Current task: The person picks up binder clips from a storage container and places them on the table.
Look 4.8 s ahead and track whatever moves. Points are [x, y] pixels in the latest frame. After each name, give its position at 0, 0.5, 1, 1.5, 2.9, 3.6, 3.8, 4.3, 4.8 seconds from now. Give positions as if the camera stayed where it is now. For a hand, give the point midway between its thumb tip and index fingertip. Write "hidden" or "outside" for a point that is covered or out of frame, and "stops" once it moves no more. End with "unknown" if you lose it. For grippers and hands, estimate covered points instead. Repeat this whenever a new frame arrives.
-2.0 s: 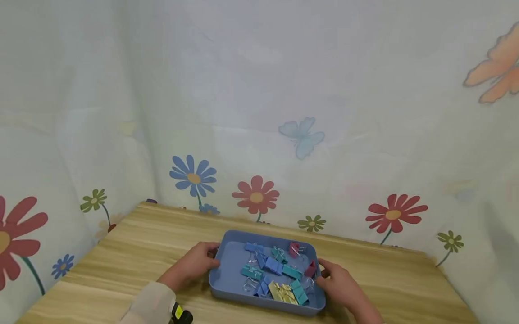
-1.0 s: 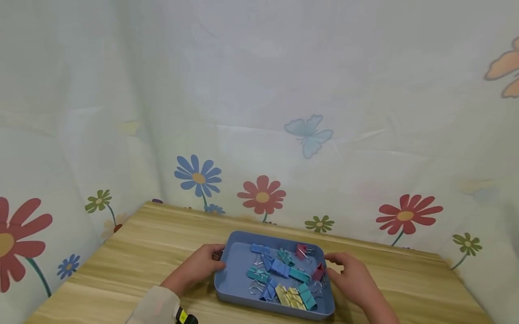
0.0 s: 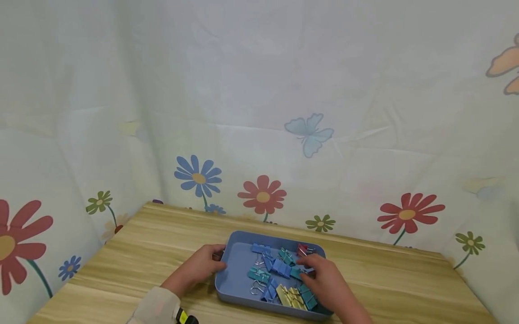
teal binder clip: [297, 273] [295, 275] [296, 272] [304, 263] [332, 268] [333, 272] stops
right hand: [300, 267] [299, 272] [302, 266] [313, 258] [339, 264] [336, 268] [336, 268] [335, 268] [333, 261]

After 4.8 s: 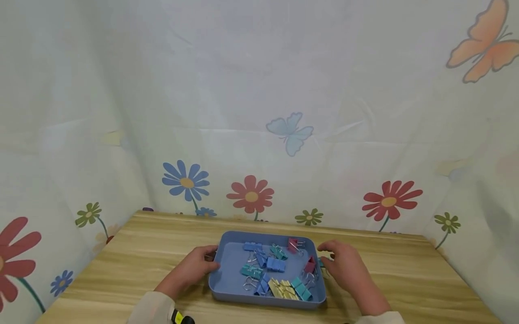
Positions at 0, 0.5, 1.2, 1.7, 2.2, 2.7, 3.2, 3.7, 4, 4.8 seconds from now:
wide teal binder clip: [301, 289] [301, 289] [301, 289] [303, 291] [304, 290] [321, 274] [339, 286] [335, 295] stops
right hand: [321, 252] [310, 259] [306, 274] [308, 279] [309, 276] [326, 265] [340, 267] [334, 274] stops

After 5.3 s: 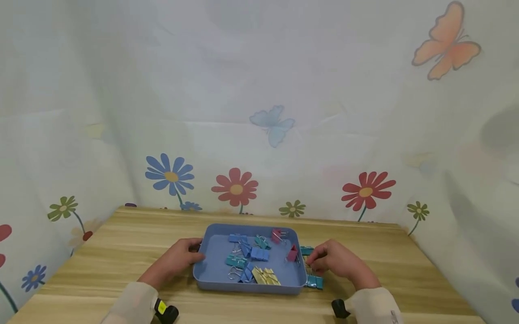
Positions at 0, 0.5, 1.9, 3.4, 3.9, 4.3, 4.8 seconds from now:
wide teal binder clip: [314, 282] [316, 281] [309, 274] stops
right hand: [312, 262] [311, 261] [308, 260] [295, 252] [286, 254] [281, 257] [272, 263]

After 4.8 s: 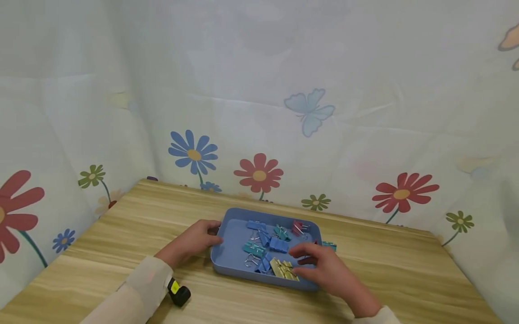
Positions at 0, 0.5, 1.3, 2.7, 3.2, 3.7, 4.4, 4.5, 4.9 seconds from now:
yellow binder clip: [289, 271] [289, 271] [287, 269] [301, 265] [316, 251] [337, 244] [349, 252] [348, 252] [344, 257]
yellow binder clip: [277, 268] [277, 268] [277, 268] [287, 258] stops
right hand: [292, 259] [286, 264] [285, 267] [302, 251] [321, 238] [343, 230] [351, 240] [351, 240] [347, 245]

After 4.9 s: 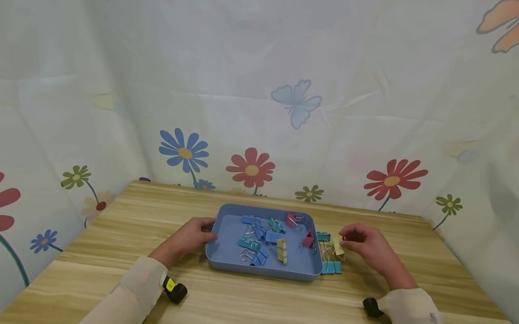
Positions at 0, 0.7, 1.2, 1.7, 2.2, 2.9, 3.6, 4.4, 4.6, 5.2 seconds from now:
right hand: [341, 235] [338, 238] [334, 241] [334, 241] [333, 240] [334, 238] [332, 231] [322, 225] [321, 224] [310, 226]

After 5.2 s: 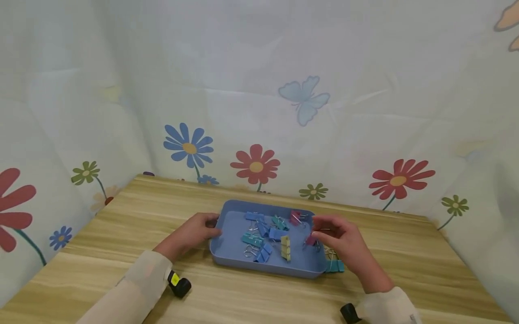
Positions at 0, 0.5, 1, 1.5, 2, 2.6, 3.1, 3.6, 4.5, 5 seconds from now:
yellow binder clip: [285, 248] [285, 248] [285, 248] [285, 248] [288, 250] [287, 249] [297, 236] [317, 222] [344, 219] [343, 225]
right hand: [315, 224] [300, 227] [289, 232] [283, 236] [285, 241] [292, 244] [304, 234] [325, 220] [350, 220] [350, 227]

